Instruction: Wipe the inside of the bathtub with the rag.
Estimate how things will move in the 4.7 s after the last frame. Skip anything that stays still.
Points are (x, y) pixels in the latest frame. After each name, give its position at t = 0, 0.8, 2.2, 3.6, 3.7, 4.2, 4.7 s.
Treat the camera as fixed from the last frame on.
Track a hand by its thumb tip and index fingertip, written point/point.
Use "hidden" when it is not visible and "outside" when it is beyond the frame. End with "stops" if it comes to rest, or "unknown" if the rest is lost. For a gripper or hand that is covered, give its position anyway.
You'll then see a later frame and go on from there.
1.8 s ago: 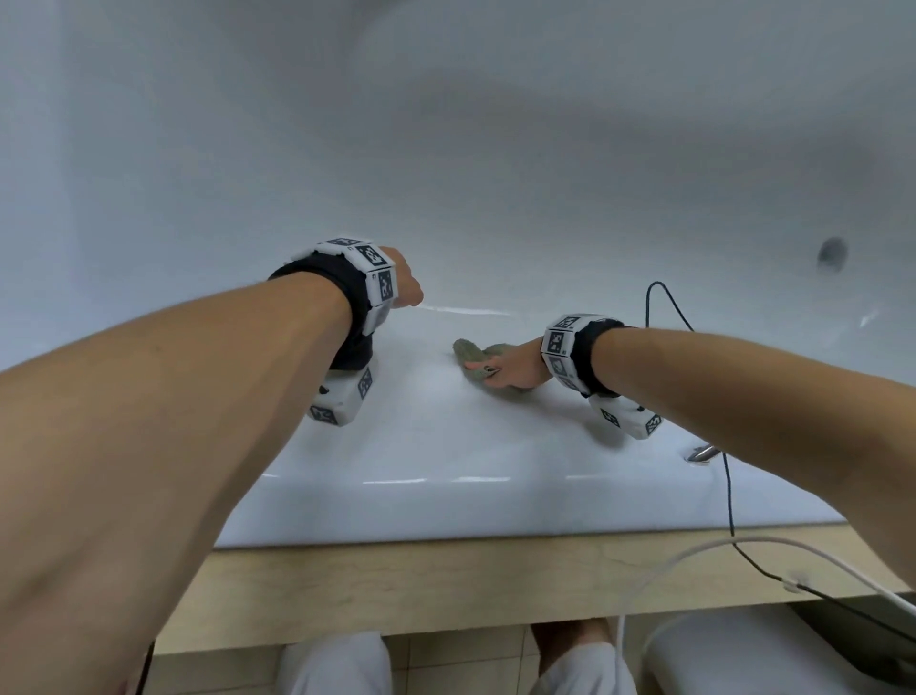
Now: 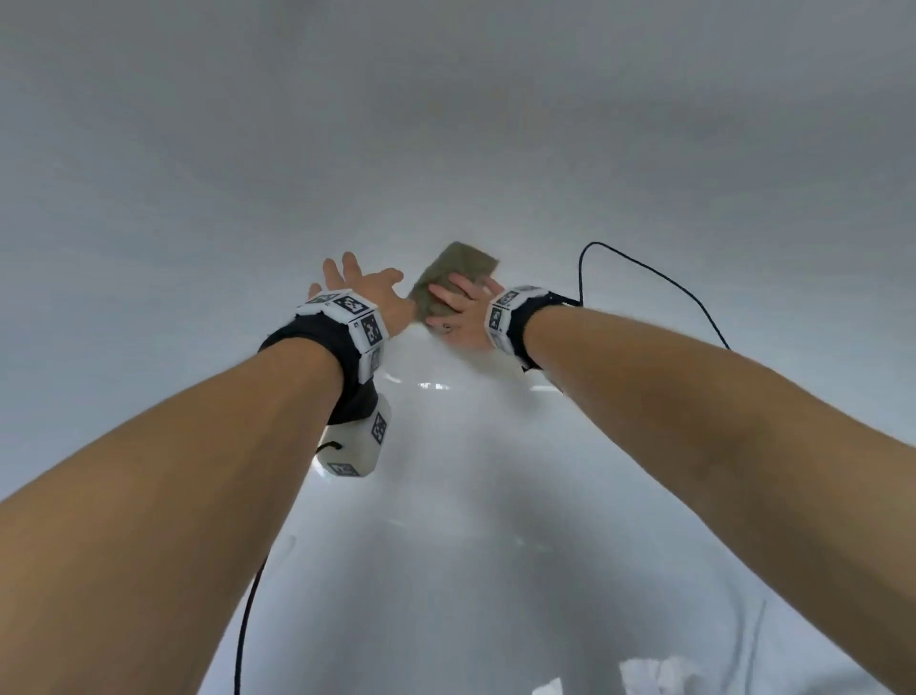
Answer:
olive green rag: (452, 279) (548, 338) (577, 139) (641, 500) (677, 517) (881, 561) outside
left hand: (407, 302)/(397, 274) (458, 284)/(454, 257) (483, 282)/(469, 265) (586, 413)/(576, 360) (596, 445)/(584, 386) (735, 568)/(706, 488) outside
right hand: (448, 340)/(432, 317) (563, 384)/(536, 370) (551, 196)/(531, 176) (646, 554)/(634, 493) (689, 545)/(720, 544) (889, 579)/outside outside

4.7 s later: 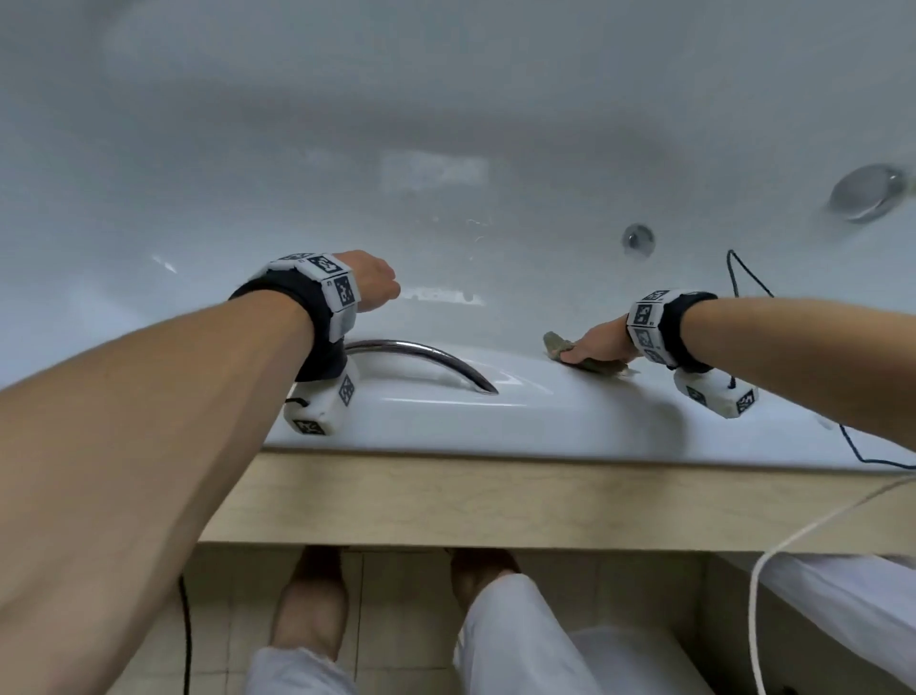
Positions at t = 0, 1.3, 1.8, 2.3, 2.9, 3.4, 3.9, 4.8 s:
olive green rag: (570, 353) (515, 337) (428, 312) (426, 237) (392, 188) (477, 155) (491, 221) (515, 322)
left hand: (391, 280)/(388, 271) (398, 254)/(389, 259) (377, 235)/(369, 240) (380, 239)/(382, 233) (355, 203)/(353, 189) (379, 223)/(378, 210) (413, 238)/(413, 223) (455, 236)/(448, 209)
right hand: (555, 361)/(579, 370) (518, 347)/(527, 346) (427, 326)/(439, 324) (421, 268)/(410, 257) (391, 222)/(375, 209) (458, 193)/(458, 174) (483, 253)/(476, 242) (498, 328)/(507, 340)

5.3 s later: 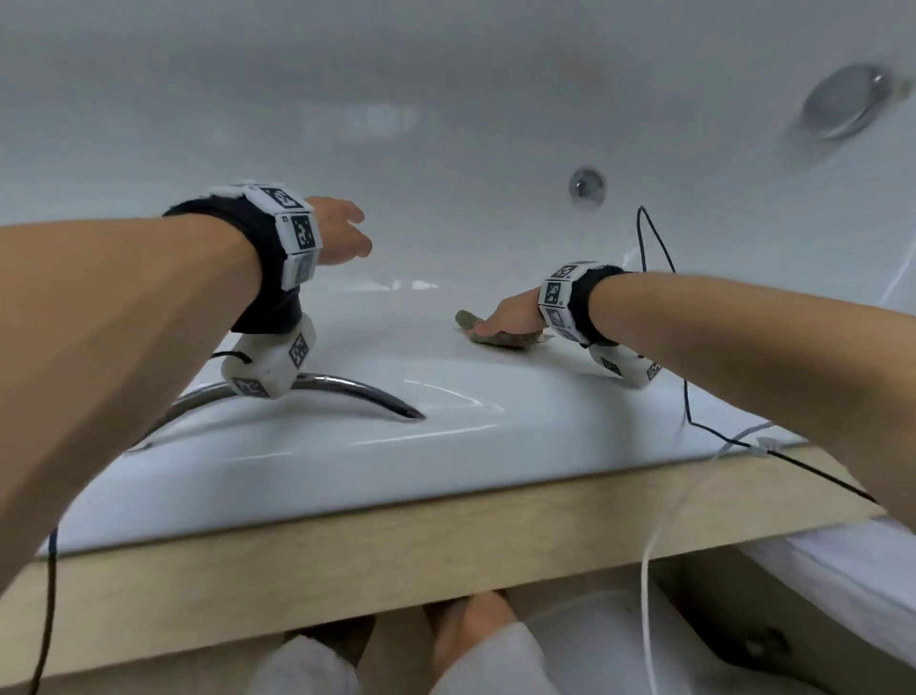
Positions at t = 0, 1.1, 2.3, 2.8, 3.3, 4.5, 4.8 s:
olive green rag: (484, 330) (713, 358) (550, 337) (511, 322) (493, 296) (528, 258) (558, 180)
left hand: (364, 242)/(356, 210) (602, 328)/(570, 313) (496, 240)/(473, 241) (457, 258)/(447, 269) (445, 255)/(436, 267) (476, 232)/(457, 226) (476, 242)/(459, 237)
right hand: (478, 329)/(514, 344) (709, 376)/(724, 391) (549, 357)/(546, 352) (504, 340)/(495, 337) (484, 323)/(471, 318) (544, 301)/(512, 278) (552, 235)/(536, 189)

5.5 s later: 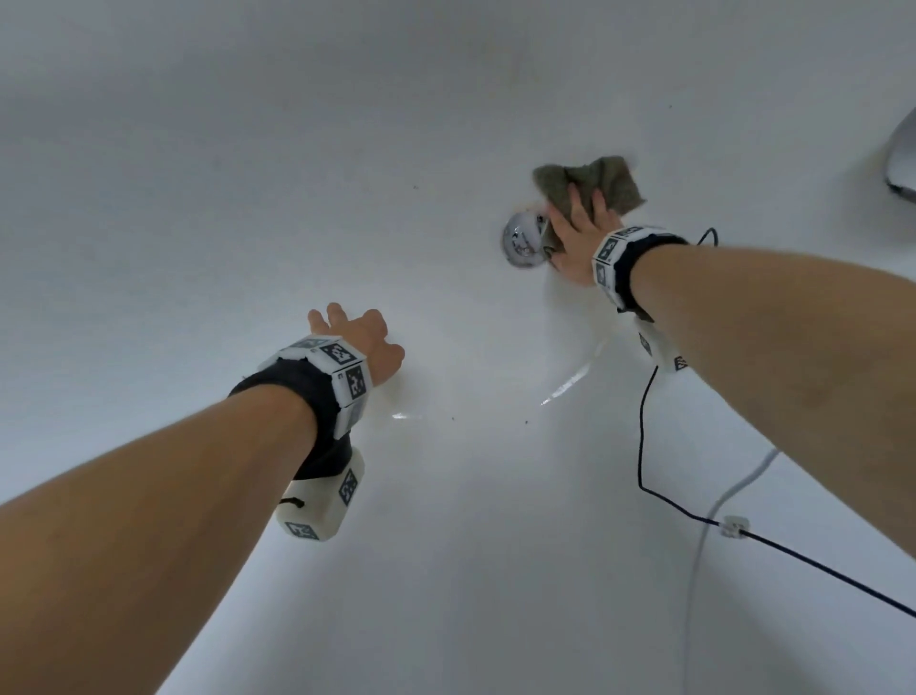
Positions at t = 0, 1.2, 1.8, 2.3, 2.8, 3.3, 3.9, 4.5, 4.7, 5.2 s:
olive green rag: (587, 192) (462, 383) (557, 309) (544, 394) (524, 523) (581, 591) outside outside outside outside
left hand: (387, 346)/(376, 333) (407, 380)/(394, 363) (436, 383)/(424, 366) (416, 409)/(404, 386) (348, 433)/(344, 398) (367, 591)/(351, 540) outside outside outside outside/(904, 690)
right hand: (549, 255)/(550, 204) (496, 432)/(449, 400) (554, 352)/(550, 315) unknown

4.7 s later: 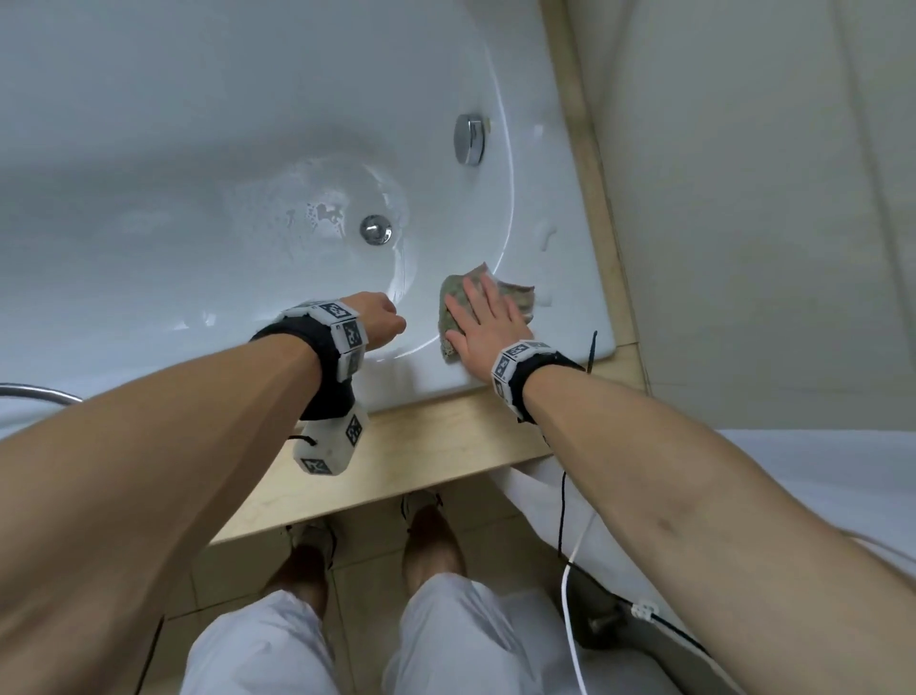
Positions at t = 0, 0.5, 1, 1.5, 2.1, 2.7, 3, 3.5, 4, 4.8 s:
olive green rag: (481, 305) (516, 223) (561, 237) (502, 290) (579, 240) (451, 338) (426, 355) (533, 332) (390, 360) (123, 410)
left hand: (394, 321)/(390, 316) (432, 295)/(422, 292) (444, 290)/(433, 292) (413, 296)/(405, 299) (454, 283)/(446, 283) (345, 344)/(344, 340) (295, 353)/(298, 345) (326, 365)/(327, 349) (222, 383)/(232, 364) outside
right hand: (451, 328)/(448, 291) (491, 248)/(481, 220) (534, 266)/(549, 226) (473, 317)/(476, 274) (584, 287)/(577, 232) (426, 370)/(430, 324) (399, 366)/(401, 329) (512, 377)/(517, 321) (370, 395)/(362, 351) (90, 454)/(98, 402)

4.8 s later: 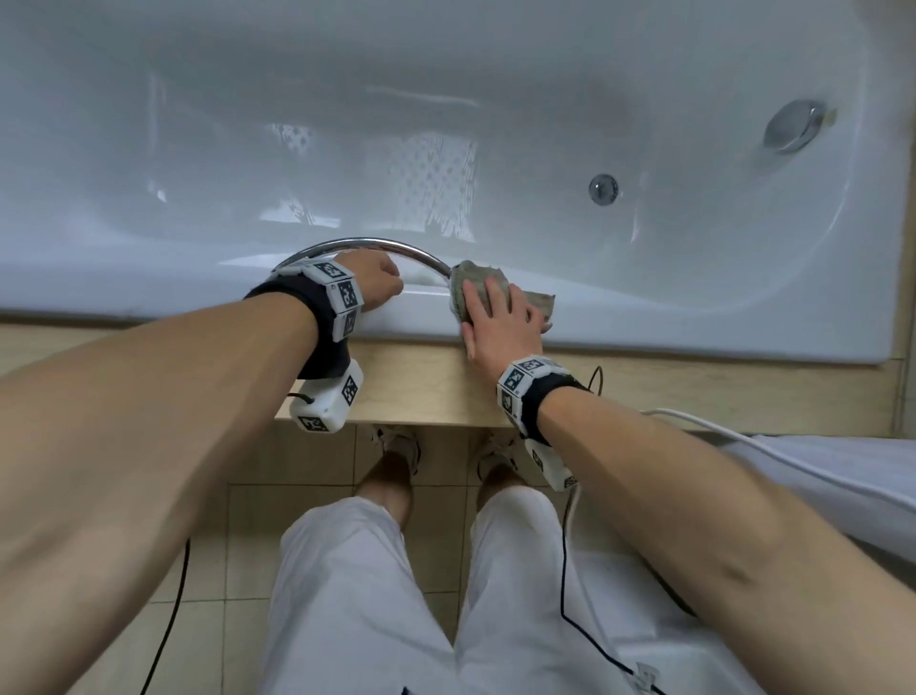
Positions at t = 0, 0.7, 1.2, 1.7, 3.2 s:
olive green rag: (495, 295) (531, 300) (439, 298) (269, 294) (435, 265)
left hand: (394, 280)/(394, 272) (392, 261)/(394, 264) (287, 241)/(302, 233) (163, 256)/(186, 240) (294, 214)/(305, 213)
right hand: (463, 324)/(469, 282) (509, 321)/(523, 288) (396, 317)/(421, 274) (238, 316)/(251, 266) (441, 248)/(441, 264)

